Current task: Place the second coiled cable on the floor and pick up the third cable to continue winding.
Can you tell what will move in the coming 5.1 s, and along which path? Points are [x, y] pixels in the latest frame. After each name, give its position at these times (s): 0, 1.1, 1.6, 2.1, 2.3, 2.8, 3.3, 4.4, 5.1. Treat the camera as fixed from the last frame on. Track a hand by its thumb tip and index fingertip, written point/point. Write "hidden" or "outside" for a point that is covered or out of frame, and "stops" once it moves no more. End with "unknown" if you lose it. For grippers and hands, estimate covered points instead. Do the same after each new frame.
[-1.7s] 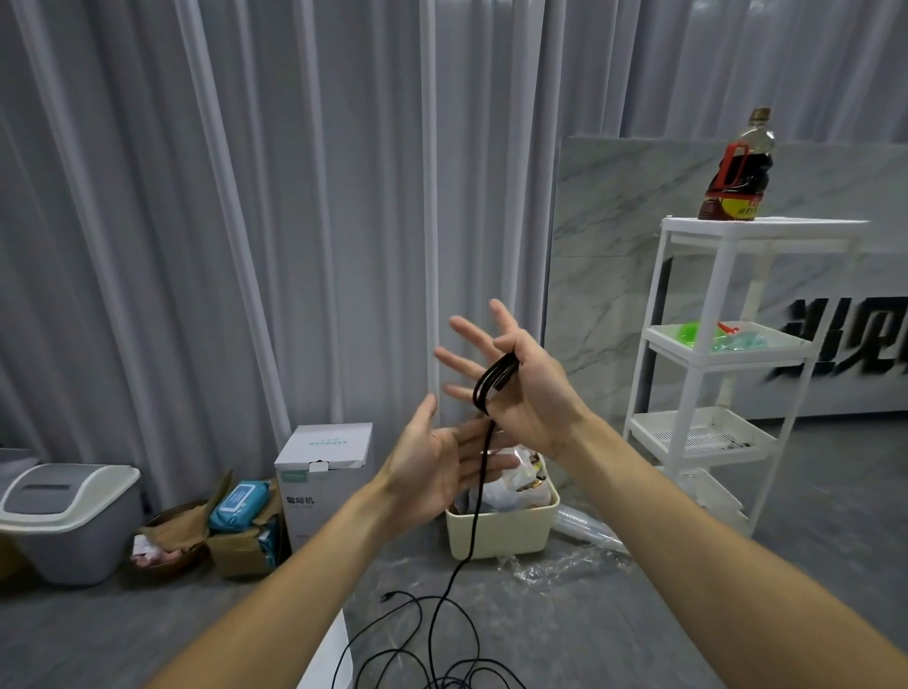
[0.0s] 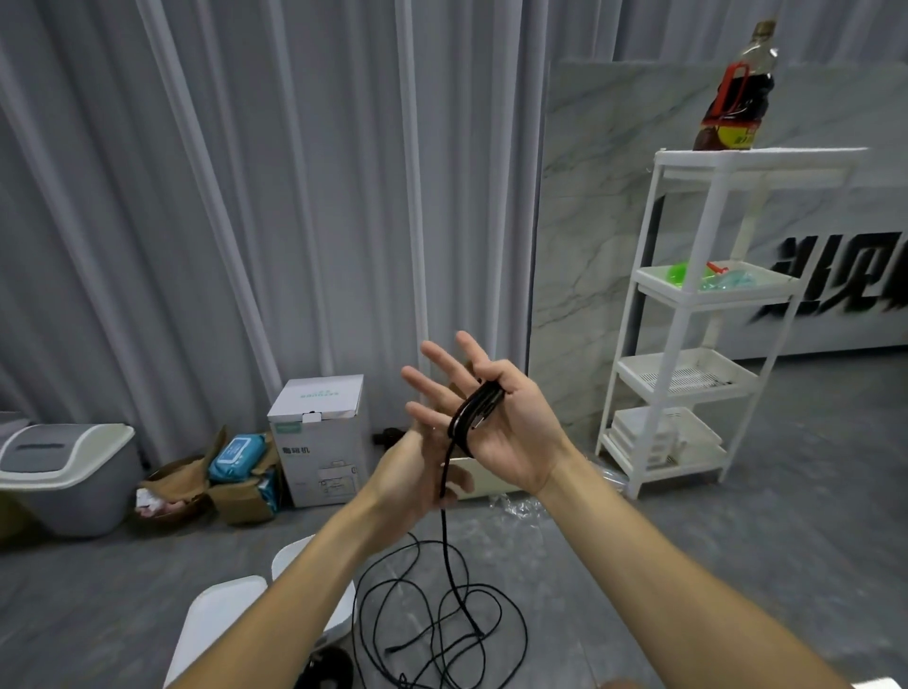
long black cable: [468, 423] [471, 472] [456, 506] [458, 495] [462, 495] [484, 511] [457, 547] [454, 548] [482, 507]
left hand: [440, 411]/[469, 422] [443, 402]/[437, 450] [428, 431]/[444, 473] [430, 475]/[458, 474] [432, 488]/[473, 518] [427, 489]/[457, 534] [435, 484]/[437, 527] [424, 494]/[457, 513] [450, 517]/[483, 542]
right hand: [465, 368]/[453, 327] [434, 441]/[416, 482] [428, 482]/[391, 477] [445, 450]/[432, 427] [460, 454]/[453, 429] [486, 488]/[492, 452] [441, 510]/[419, 531] [429, 530]/[414, 488] [475, 478]/[492, 448]

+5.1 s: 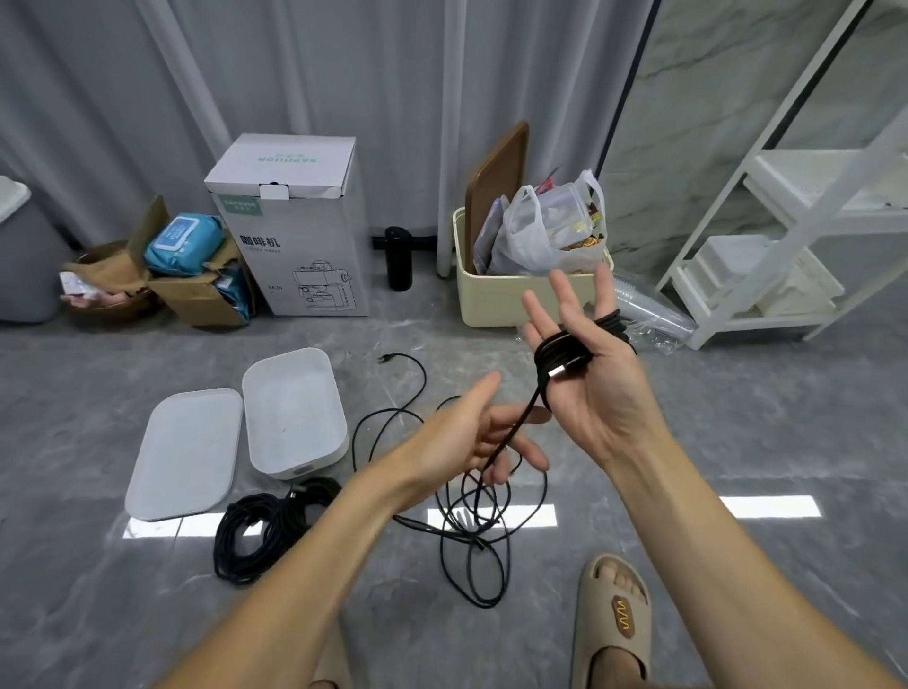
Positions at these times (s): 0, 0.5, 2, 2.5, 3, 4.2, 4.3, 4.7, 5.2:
long black cable: [558, 361] [540, 387] [535, 369] [539, 379] [515, 384] [508, 358] [507, 358] [510, 352] [509, 360]
left hand: [497, 372]/[548, 415] [485, 378]/[482, 445] [506, 404]/[514, 428] [501, 421]/[506, 433] [468, 416]/[484, 400] [465, 365]/[501, 347] [478, 355]/[507, 359] [482, 359]/[486, 340] [419, 383]/[462, 392]
right hand: [555, 309]/[590, 257] [495, 371]/[471, 341] [537, 316]/[546, 252] [498, 379]/[492, 320] [476, 396]/[498, 429] [528, 309]/[530, 345] [529, 307]/[530, 345] [534, 303]/[536, 341] [522, 310]/[505, 339]

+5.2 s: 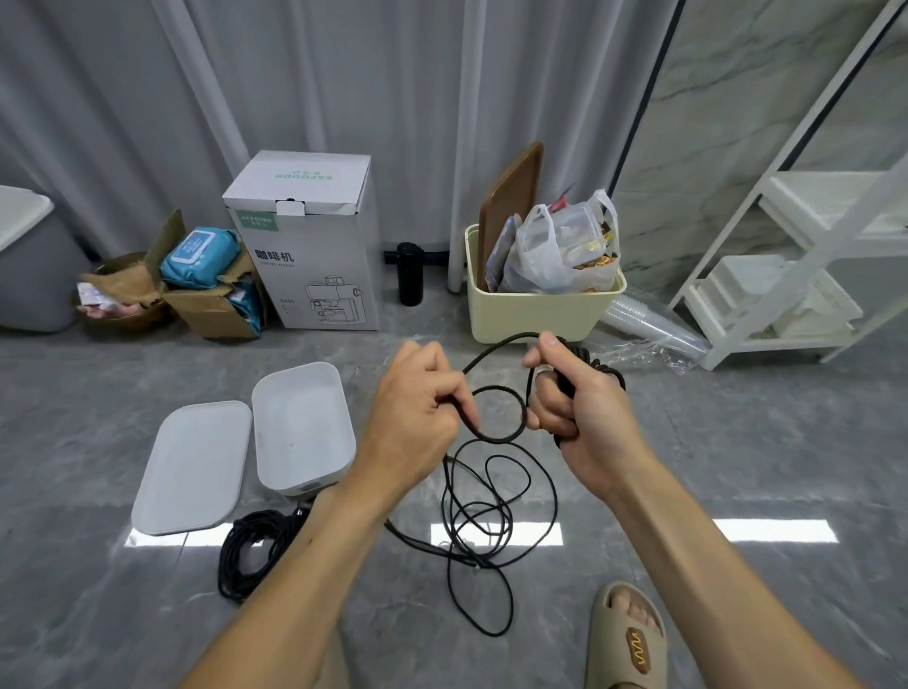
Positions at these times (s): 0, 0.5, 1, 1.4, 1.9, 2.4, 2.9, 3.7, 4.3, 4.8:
long black cable: [528, 386] [570, 357] [593, 362] [555, 368] [541, 372] [559, 371] [594, 351] [568, 352] [582, 356] [550, 374]
left hand: [436, 408]/[480, 419] [470, 381]/[499, 375] [463, 423]/[489, 449] [469, 424]/[451, 382] [474, 364]/[442, 340] [527, 364]/[536, 365] [396, 347]/[433, 320] [520, 385]/[519, 370] [448, 403]/[481, 421] [438, 384]/[408, 364]
right hand: [542, 335]/[524, 365] [539, 331]/[519, 362] [564, 338]/[534, 356] [523, 348]/[495, 375] [528, 355]/[523, 397] [520, 350]/[509, 415] [560, 335]/[533, 352] [543, 326]/[499, 335] [551, 334]/[525, 335] [510, 362]/[486, 375]

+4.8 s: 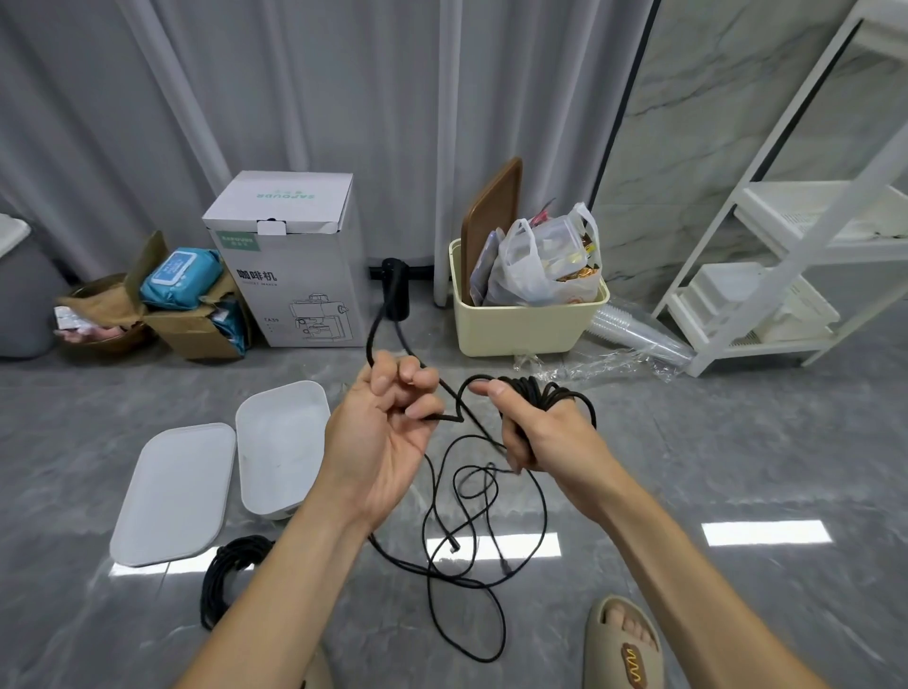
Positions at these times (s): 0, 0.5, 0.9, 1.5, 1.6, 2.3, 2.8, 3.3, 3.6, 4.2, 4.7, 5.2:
long black cable: [528, 392] [536, 386] [562, 377] [624, 368] [626, 368] [642, 359] [590, 392] [534, 404] [503, 430] [501, 426] [496, 423] [477, 432]
left hand: [415, 406]/[383, 388] [388, 347]/[388, 344] [342, 336]/[367, 368] [368, 342]/[394, 329] [362, 320]/[394, 335] [417, 419]/[384, 420] [349, 430]/[382, 404] [449, 374]/[467, 338] [480, 344]/[518, 330] [521, 363]/[527, 418] [501, 372]/[533, 388] [494, 360]/[529, 366]
right hand: [488, 381]/[465, 394] [507, 374]/[484, 382] [531, 363]/[508, 377] [602, 348]/[578, 354] [600, 346]/[575, 354] [622, 333]/[592, 333] [616, 318]/[620, 327] [534, 321]/[529, 347] [494, 346]/[481, 367] [479, 385]/[419, 362] unknown

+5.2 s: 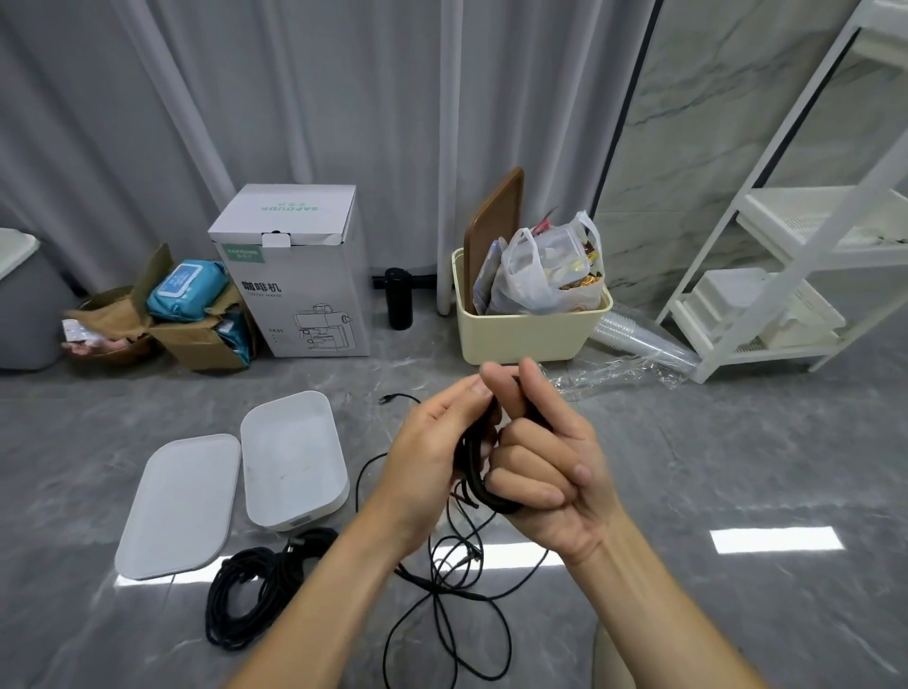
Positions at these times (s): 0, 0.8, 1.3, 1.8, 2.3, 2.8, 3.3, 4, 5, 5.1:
long black cable: [482, 448] [564, 411] [526, 478] [496, 504] [492, 516] [546, 437] [547, 458] [506, 500] [566, 426] [567, 420]
left hand: [499, 374]/[533, 380] [527, 473]/[551, 490] [530, 474]/[517, 496] [503, 468]/[464, 436] [516, 439]/[512, 455] [515, 494]/[538, 489] [512, 472]/[503, 479] [504, 440]/[461, 430] [485, 419]/[525, 482] [479, 410]/[517, 479]

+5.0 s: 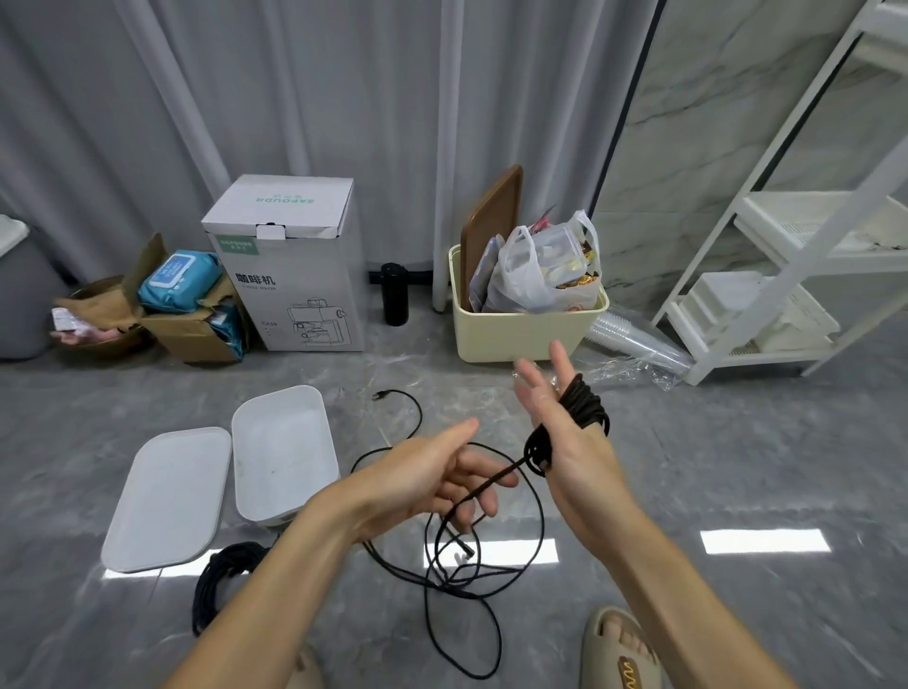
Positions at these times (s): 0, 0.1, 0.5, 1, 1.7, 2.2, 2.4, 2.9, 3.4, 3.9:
long black cable: [559, 426] [560, 420] [500, 498] [494, 488] [570, 424] [477, 487] [467, 487] [551, 431] [495, 484] [480, 491]
left hand: [477, 417]/[516, 482] [472, 408]/[508, 479] [445, 378]/[440, 455] [484, 424]/[504, 444] [443, 396]/[488, 467] [456, 378]/[436, 453] [473, 381]/[440, 447] [483, 435]/[512, 494] [459, 403]/[454, 468] [486, 485]/[530, 447]
right hand: [529, 384]/[547, 334] [514, 399]/[528, 351] [455, 439]/[415, 495] [469, 431]/[431, 385] [515, 394]/[539, 341] [433, 490]/[421, 532] [460, 469]/[418, 478] [548, 367]/[557, 330] [468, 432]/[443, 488] [482, 436]/[492, 491]

